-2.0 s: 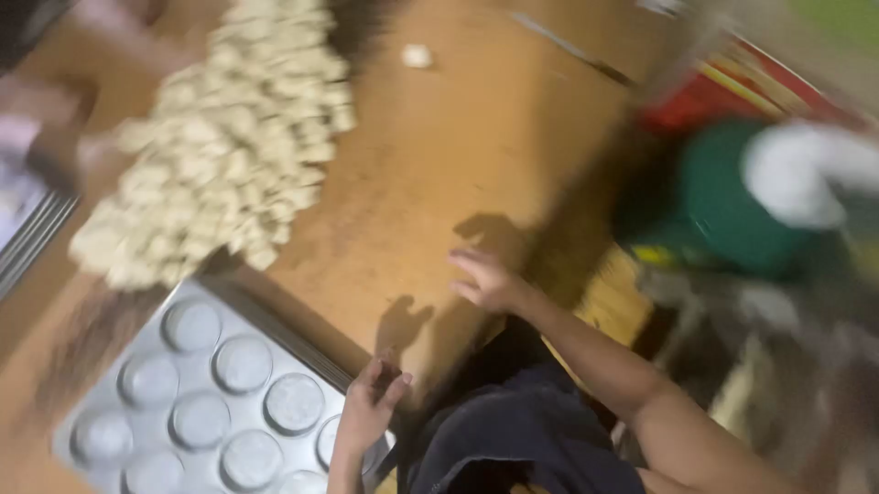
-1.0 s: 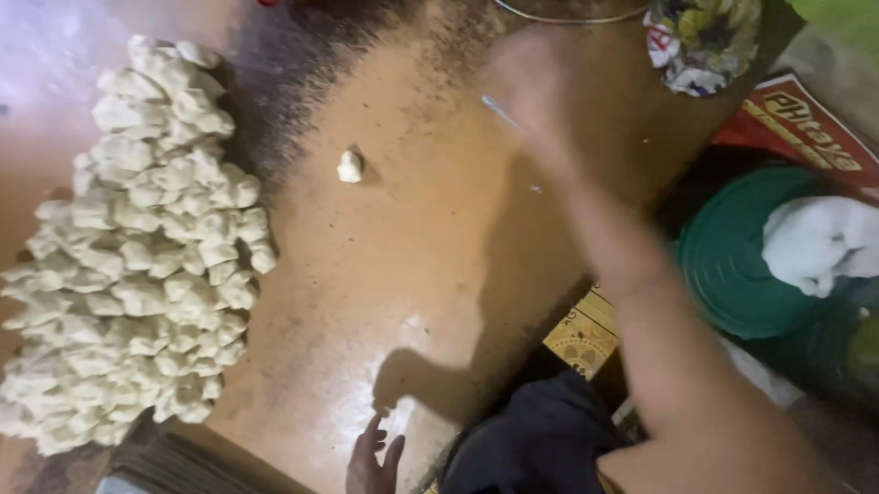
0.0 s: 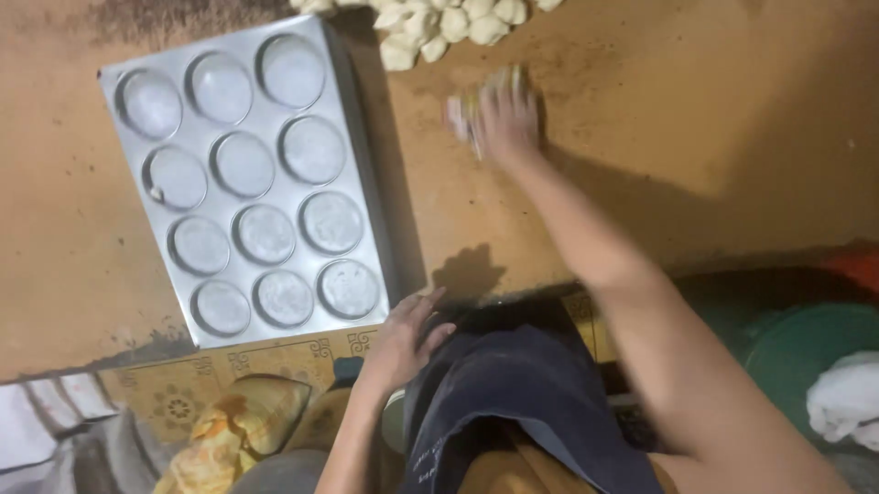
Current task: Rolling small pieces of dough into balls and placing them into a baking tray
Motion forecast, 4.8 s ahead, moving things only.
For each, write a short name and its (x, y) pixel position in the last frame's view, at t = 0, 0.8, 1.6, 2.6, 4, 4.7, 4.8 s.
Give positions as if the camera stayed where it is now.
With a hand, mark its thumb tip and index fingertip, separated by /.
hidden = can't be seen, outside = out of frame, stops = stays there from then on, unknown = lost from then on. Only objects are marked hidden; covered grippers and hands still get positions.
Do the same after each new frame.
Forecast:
crumpled printed wrapper: (478, 113) (526, 226) outside hidden hidden hidden hidden
dough ball: hidden hidden (508, 61) hidden hidden (265, 90) (222, 81)
dough ball: hidden hidden hidden hidden hidden (298, 67) (276, 76)
left hand: (452, 328)/(445, 289) (479, 236)/(479, 195) (529, 71)/(533, 44) (498, 160)/(500, 150) (462, 129)/(458, 121) (274, 103)/(245, 75) (232, 80)/(211, 74)
right hand: (473, 115)/(488, 78) (528, 254)/(538, 246) outside (535, 157)/(538, 154) (564, 89)/(571, 72) (291, 81)/(281, 54) (271, 92)/(258, 65)

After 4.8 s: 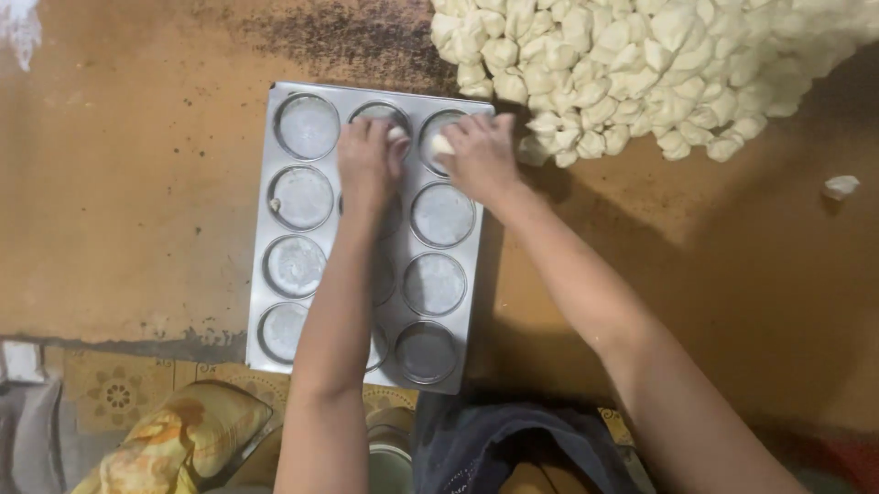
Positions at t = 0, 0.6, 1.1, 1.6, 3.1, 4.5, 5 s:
dough ball: (397, 134) (378, 148) stops
dough ball: hidden (616, 211) hidden hidden (444, 225) (454, 222) (454, 222)
left hand: (408, 138)/(392, 127) (548, 137)/(556, 109) (599, 228)/(591, 208) (592, 224)/(591, 213) (406, 212)/(393, 207) (567, 268)/(566, 258) (572, 252)/(581, 237)
right hand: (437, 158)/(441, 135) (615, 216)/(626, 204) (660, 232)/(678, 223) (674, 224)/(681, 217) (450, 235)/(445, 220) (630, 290)/(641, 282) (682, 262)/(680, 246)

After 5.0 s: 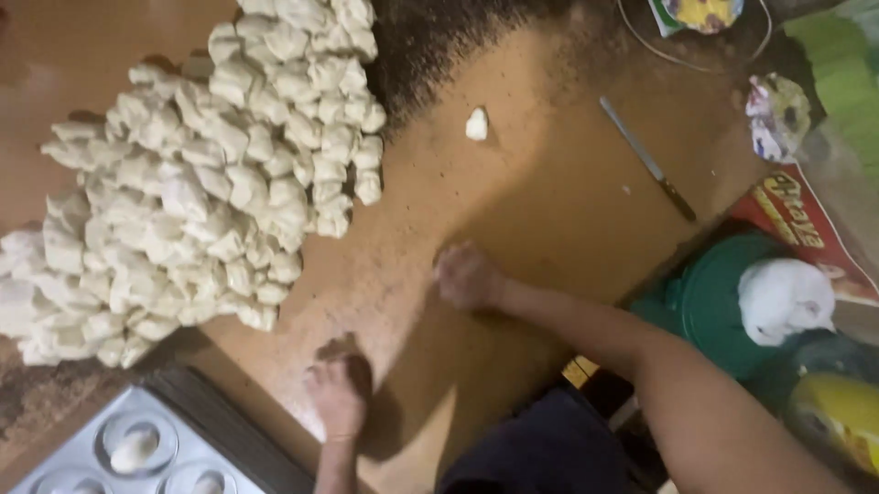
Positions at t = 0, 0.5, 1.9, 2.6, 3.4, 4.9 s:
left hand: (350, 361)/(346, 340) (324, 339)/(312, 328) (409, 371)/(355, 352) (427, 350)/(370, 327) (380, 196)/(361, 171) (361, 351)/(360, 340)
right hand: (434, 282)/(422, 269) (402, 259)/(406, 245) (531, 232)/(535, 217) outside (352, 124)/(369, 99) (428, 293)/(424, 291)

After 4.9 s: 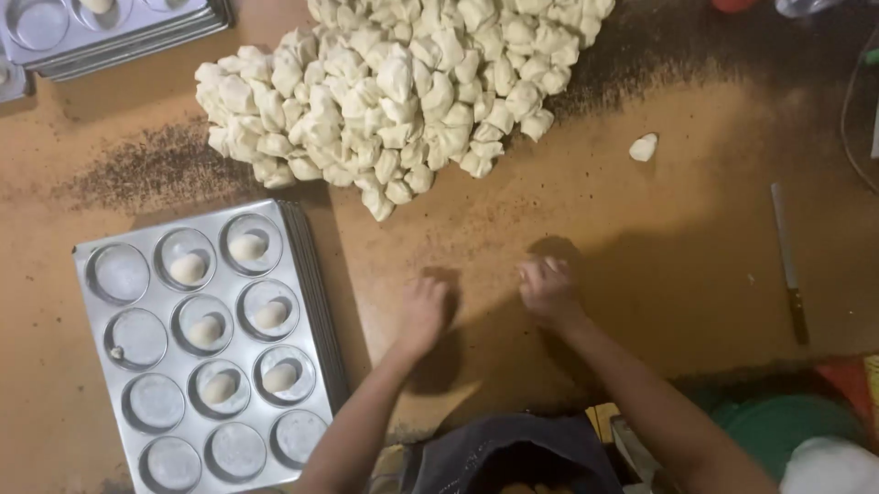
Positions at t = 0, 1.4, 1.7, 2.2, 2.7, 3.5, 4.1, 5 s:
dough ball: hidden hidden hidden hidden (220, 349) (136, 348) stops
dough ball: hidden hidden hidden hidden (205, 276) (128, 276) stops
dough ball: hidden hidden hidden hidden hidden (453, 69) (566, 331) hidden
left hand: (445, 290)/(447, 281) (439, 263)/(435, 250) (427, 240)/(420, 241) (424, 244)/(416, 245) (239, 354)/(217, 349) (349, 226)/(334, 205) (450, 319)/(432, 302) (465, 275)/(460, 268)
right hand: (527, 274)/(524, 270) (501, 226)/(502, 212) (490, 186)/(493, 171) (483, 200)/(486, 184) (194, 291)/(181, 270) (441, 86)/(454, 89) (558, 324)/(569, 320) (526, 257)/(524, 246)

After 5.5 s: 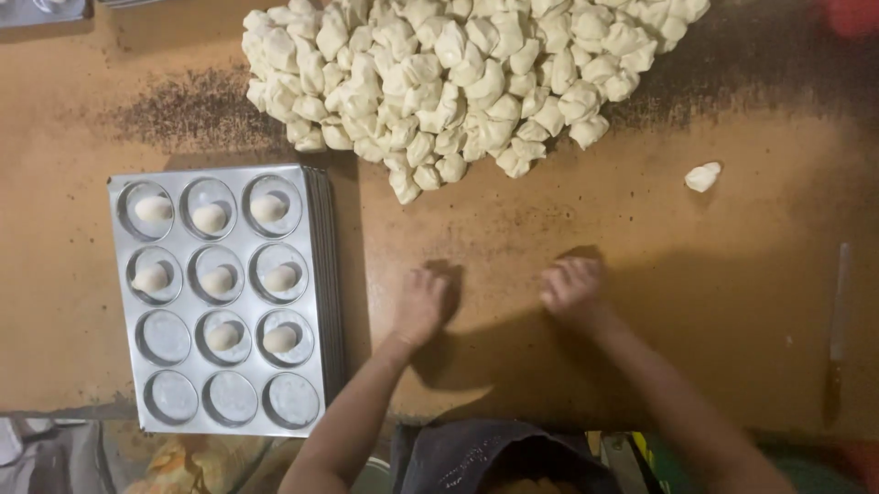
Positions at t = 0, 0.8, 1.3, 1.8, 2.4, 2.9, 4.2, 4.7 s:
dough ball: hidden (247, 385) (162, 409) stops
dough ball: hidden (210, 329) (160, 345) stops
dough ball: hidden hidden hidden (481, 243) hidden hidden (388, 310) (269, 430)
left hand: (451, 290)/(452, 278) (259, 388)/(245, 376) (154, 423)/(108, 429) (395, 173)/(385, 150) (466, 266)/(457, 256) (486, 232)/(474, 221) (366, 377)/(358, 356) (250, 437)/(216, 445)
right hand: (555, 273)/(560, 278) (209, 343)/(204, 320) (269, 263)/(265, 257) (484, 253)/(489, 227) (523, 240)/(542, 237) (541, 224)/(551, 207) (395, 330)/(389, 307) (304, 407)/(290, 382)

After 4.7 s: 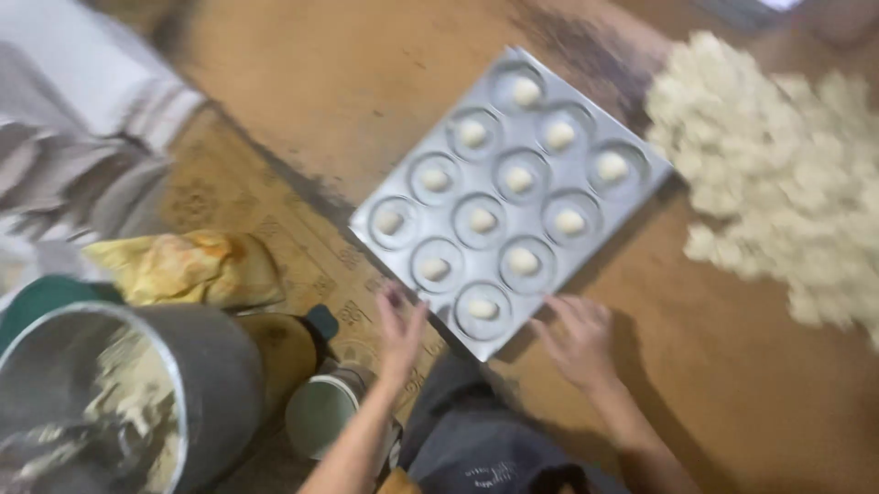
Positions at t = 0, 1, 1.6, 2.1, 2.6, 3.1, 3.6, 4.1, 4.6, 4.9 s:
metal twelve-cup baking tray: (505, 203) (241, 70) (435, 47) stops
dough ball: (558, 134) (328, 19) hidden hidden hidden hidden hidden hidden hidden hidden
dough ball: (611, 166) (369, 33) hidden hidden hidden hidden hidden hidden hidden hidden
dough ball: (518, 178) (299, 55) hidden hidden hidden hidden hidden hidden hidden hidden
dough ball: (569, 222) (345, 75) hidden hidden hidden hidden hidden hidden hidden hidden
dough ball: (481, 220) (266, 88) hidden hidden hidden hidden hidden hidden hidden hidden
dough ball: (522, 262) (313, 113) hidden hidden hidden hidden hidden hidden hidden hidden
dough ball: (472, 133) (251, 31) hidden hidden hidden hidden hidden hidden hidden hidden
dough ball: (525, 92) outside hidden hidden hidden hidden hidden hidden hidden hidden
dough ball: (389, 221) (183, 104) hidden hidden hidden hidden hidden hidden hidden hidden
dough ball: (434, 178) (223, 67) hidden hidden hidden hidden hidden hidden hidden hidden
dough ball: (434, 269) (231, 130) hidden hidden hidden hidden hidden hidden hidden hidden
dough ball: (482, 309) (284, 154) hidden hidden hidden hidden hidden hidden hidden hidden
dough ball: hidden hidden hidden (709, 228) (628, 317) hidden hidden hidden hidden (581, 129)
dough ball: hidden hidden hidden (747, 217) (715, 429) hidden hidden hidden (724, 345) (619, 157)
left hand: (432, 297)/(403, 279) (262, 171)/(253, 170) (342, 143)/(320, 125) (689, 248)/(702, 221) (625, 323)/(619, 311) (642, 338)/(651, 328) (660, 317)/(674, 314) (647, 324)/(655, 311) (617, 324)/(654, 303) (578, 143)/(583, 130)
right hand: (529, 318)/(539, 291) (456, 265)/(467, 234) (614, 338)/(616, 339) (732, 219)/(754, 208) (712, 424)/(724, 422) (691, 410)/(696, 416) (781, 402)/(795, 387) (732, 377)/(746, 375) (709, 347)/(732, 327) (609, 168)/(623, 161)

